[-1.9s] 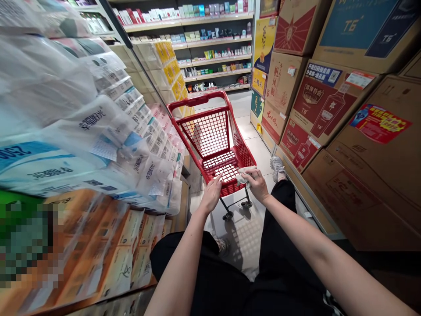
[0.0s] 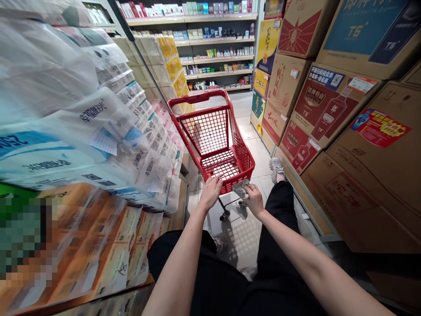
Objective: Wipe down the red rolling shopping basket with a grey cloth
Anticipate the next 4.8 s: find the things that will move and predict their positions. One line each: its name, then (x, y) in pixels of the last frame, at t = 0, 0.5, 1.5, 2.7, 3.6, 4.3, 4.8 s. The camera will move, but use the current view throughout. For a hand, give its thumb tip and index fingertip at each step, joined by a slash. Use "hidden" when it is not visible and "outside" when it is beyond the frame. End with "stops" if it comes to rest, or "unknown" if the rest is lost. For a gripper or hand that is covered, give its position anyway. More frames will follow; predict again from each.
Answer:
grey cloth: (240, 187) (241, 192) (237, 189) (240, 172) (248, 166) (238, 178) (245, 176)
left hand: (221, 180)/(224, 175) (221, 180)/(223, 175) (219, 179)/(221, 174) (217, 178)/(221, 172) (222, 180)/(222, 180) (228, 185)/(229, 185) (233, 184)/(237, 182)
right hand: (244, 192)/(241, 185) (249, 192)/(245, 185) (244, 191)/(238, 184) (239, 171)/(240, 168) (253, 169)/(246, 164) (245, 178)/(240, 173) (248, 176)/(243, 172)

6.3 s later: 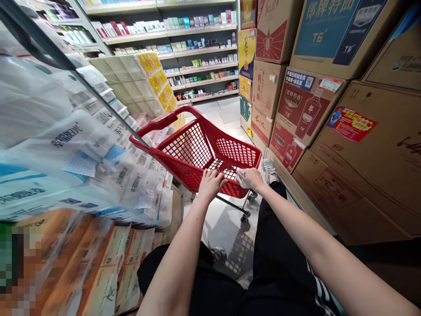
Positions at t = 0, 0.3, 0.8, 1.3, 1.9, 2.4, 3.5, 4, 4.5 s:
red rolling shopping basket: (201, 156) (199, 157) (198, 158) (194, 165) (190, 171) (190, 170) (191, 170) (192, 168) (188, 169)
grey cloth: (241, 178) (239, 183) (243, 178) (251, 171) (248, 170) (249, 174) (252, 191) (250, 193) (258, 181)
right hand: (238, 172)/(243, 178) (240, 178)/(241, 177) (242, 170)/(247, 177) (246, 163)/(252, 171) (247, 164)/(249, 170) (252, 171)/(251, 169) (252, 185)/(251, 184) (252, 181)/(248, 185) (260, 172)/(259, 172)

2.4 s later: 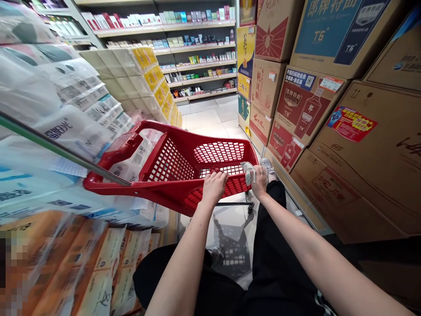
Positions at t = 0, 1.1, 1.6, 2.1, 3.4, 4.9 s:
grey cloth: (249, 173) (251, 190) (250, 192) (258, 180) (233, 179) (233, 178)
left hand: (228, 178)/(227, 178) (229, 178)/(227, 179) (229, 177)/(228, 177) (227, 176)/(227, 172) (194, 185)/(193, 184) (175, 184)/(175, 186)
right hand: (252, 170)/(251, 168) (252, 184)/(250, 183) (252, 180)/(248, 184) (260, 171)/(258, 171) (233, 174)/(230, 171) (230, 175)/(232, 171)

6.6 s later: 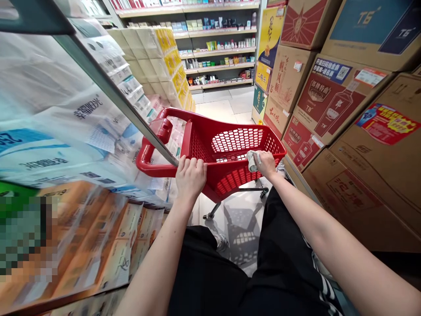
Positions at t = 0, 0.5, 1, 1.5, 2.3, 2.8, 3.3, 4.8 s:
grey cloth: (253, 161) (223, 170) (236, 168) (255, 164) (263, 161) (246, 163) (239, 166) (251, 161)
left hand: (207, 166)/(205, 168) (211, 166)/(209, 168) (213, 167)/(211, 169) (211, 168)/(210, 171) (212, 170)/(212, 163) (208, 169)/(207, 165) (207, 170)/(206, 163) (205, 170)/(204, 159)
right hand: (255, 155)/(255, 157) (226, 166)/(224, 161) (237, 165)/(236, 160) (255, 162)/(253, 157) (268, 158)/(264, 154) (249, 161)/(247, 155) (242, 162)/(238, 158) (254, 158)/(250, 155)

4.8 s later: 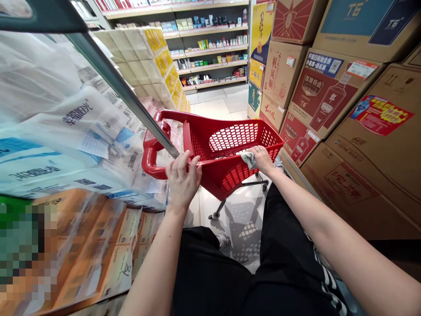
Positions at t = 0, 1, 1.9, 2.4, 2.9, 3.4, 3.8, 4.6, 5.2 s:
grey cloth: (248, 159) (229, 162) (218, 171) (235, 167) (225, 181) (213, 176) (218, 173) (257, 146) (227, 159)
right hand: (251, 155)/(247, 152) (233, 160)/(230, 154) (219, 179)/(216, 169) (240, 168)/(235, 163) (225, 185)/(219, 178) (213, 175)/(210, 169) (222, 175)/(219, 165) (259, 142)/(256, 143) (227, 153)/(227, 153)

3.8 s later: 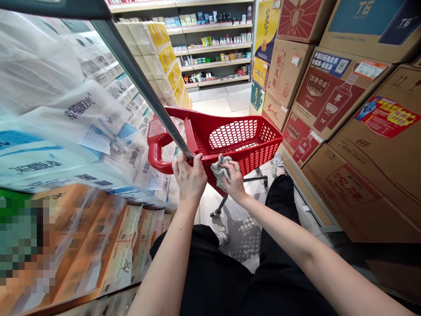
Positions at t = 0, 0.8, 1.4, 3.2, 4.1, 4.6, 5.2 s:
red rolling shopping basket: (217, 147) (218, 148) (218, 147) (223, 142) stops
grey cloth: (220, 171) (260, 145) (230, 157) (228, 183) (227, 175) (219, 154) (218, 159)
left hand: (202, 164)/(202, 155) (203, 164)/(203, 152) (203, 164)/(198, 150) (214, 149)/(207, 150) (211, 147)/(205, 147) (212, 150)/(208, 150) (207, 150)/(205, 149)
right hand: (225, 174)/(222, 164) (262, 141)/(259, 142) (230, 152)/(229, 152) (230, 182)/(232, 176) (233, 171)/(232, 168) (224, 144)/(220, 147) (217, 143)/(214, 148)

